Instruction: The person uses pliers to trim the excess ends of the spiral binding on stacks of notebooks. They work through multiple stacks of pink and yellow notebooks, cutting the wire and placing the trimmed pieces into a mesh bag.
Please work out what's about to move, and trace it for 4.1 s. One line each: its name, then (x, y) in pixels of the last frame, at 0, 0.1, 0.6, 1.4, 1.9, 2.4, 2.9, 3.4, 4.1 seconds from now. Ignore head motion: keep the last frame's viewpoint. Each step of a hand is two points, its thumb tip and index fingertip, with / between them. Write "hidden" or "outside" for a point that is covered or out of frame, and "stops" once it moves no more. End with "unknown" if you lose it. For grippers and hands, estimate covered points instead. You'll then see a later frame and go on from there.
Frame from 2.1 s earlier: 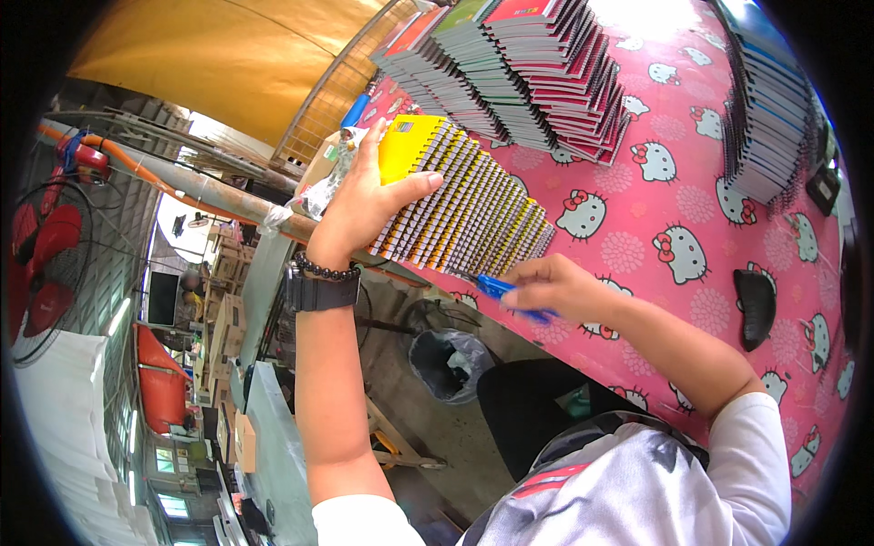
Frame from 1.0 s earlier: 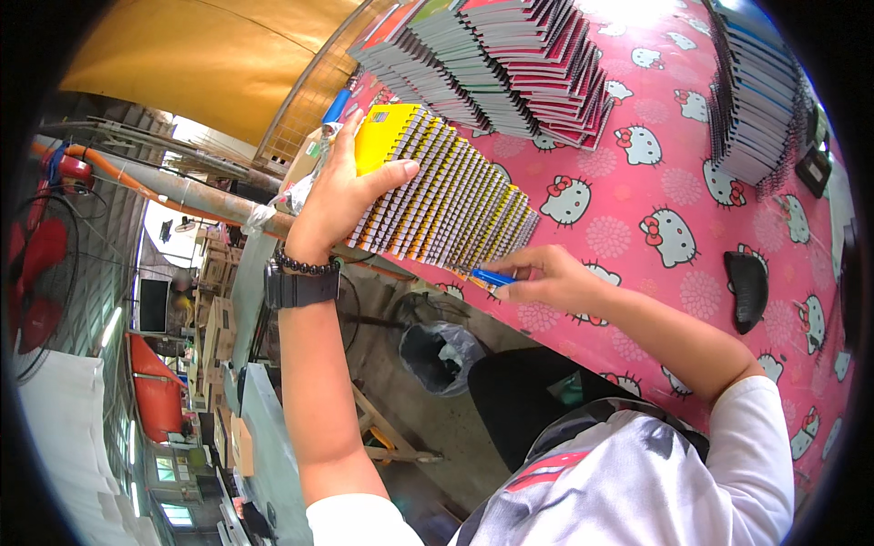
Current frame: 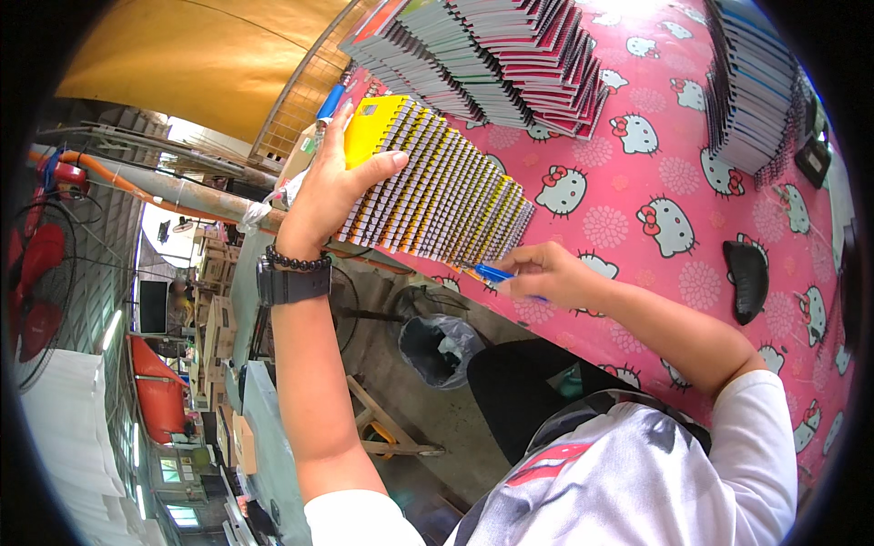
blue-handled pliers: (494, 276) (500, 287) (497, 276) (502, 274) (502, 275) (510, 287) (506, 276) (513, 277) (518, 277)
right hand: (507, 295)/(493, 264) (504, 296)/(492, 273) (518, 297)/(497, 254) (516, 291)/(497, 257) (509, 291)/(506, 275) (517, 301)/(505, 293) (518, 297)/(510, 269) (532, 294)/(510, 257) (534, 297)/(514, 263)

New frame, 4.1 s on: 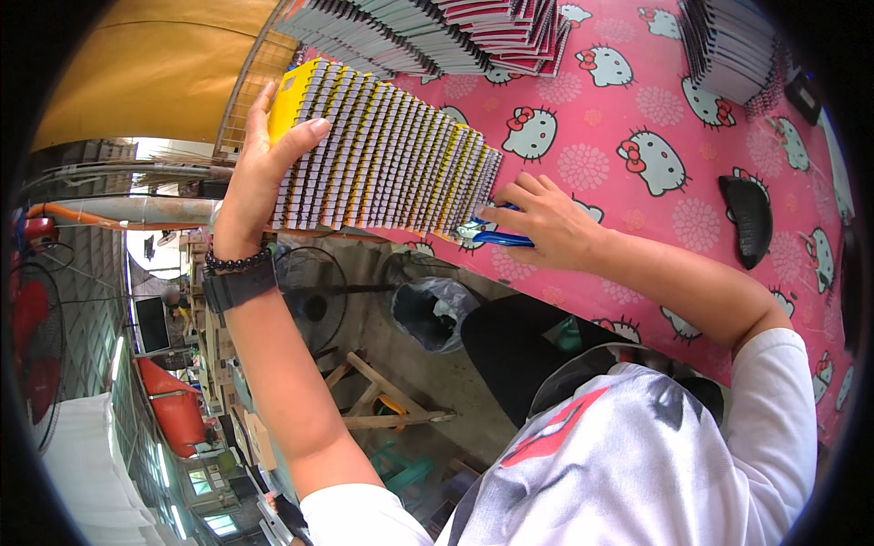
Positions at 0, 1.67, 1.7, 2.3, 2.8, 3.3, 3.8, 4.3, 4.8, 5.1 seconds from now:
blue-handled pliers: (492, 232) (495, 243) (495, 242) (499, 236) (504, 237) (499, 239) (501, 238) (529, 220) (620, 258) (621, 253)
stack of yellow spiral notebooks: (378, 150) (379, 151) (378, 150) (377, 152) (380, 151) (380, 151) (383, 151) (378, 146) (389, 142) (414, 129)
left hand: (319, 119)/(280, 95) (320, 119)/(283, 93) (319, 120)/(282, 93) (320, 119)/(281, 92) (320, 115)/(281, 89) (319, 120)/(280, 93) (325, 120)/(286, 89) (179, 162)/(206, 134) (460, 234)/(436, 220) (500, 228)/(480, 225)
right hand: (512, 251)/(485, 218) (519, 260)/(494, 225) (519, 260)/(493, 225) (523, 258)/(500, 222) (501, 250)/(503, 239) (519, 256)/(503, 226) (516, 253)/(507, 224) (538, 240)/(540, 203) (621, 286)/(614, 244) (619, 275)/(614, 239)

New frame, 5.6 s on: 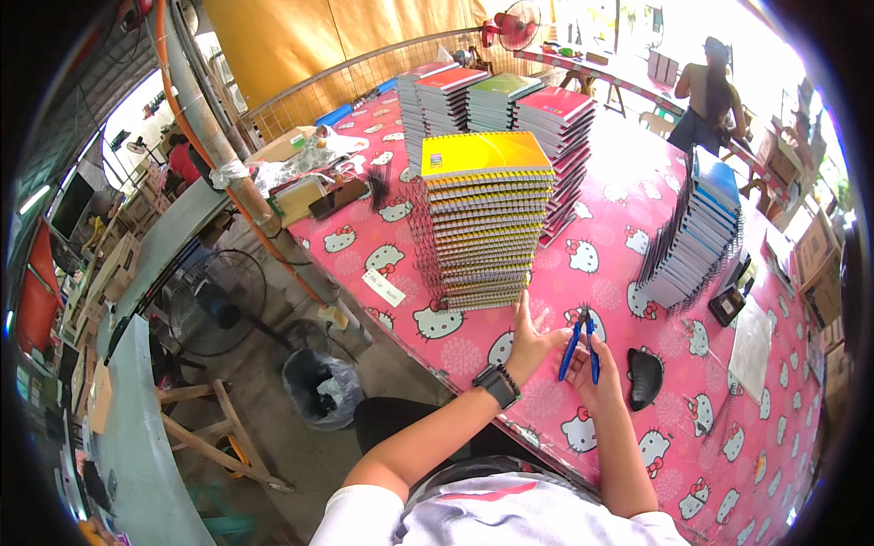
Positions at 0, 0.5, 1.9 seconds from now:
blue-handled pliers: (580, 341) (542, 270) (489, 241)
left hand: (565, 330)/(523, 289) (420, 265)/(404, 246) (428, 186)/(431, 205)
right hand: (593, 336)/(576, 335) (531, 297)/(545, 262) (507, 263)/(520, 231)

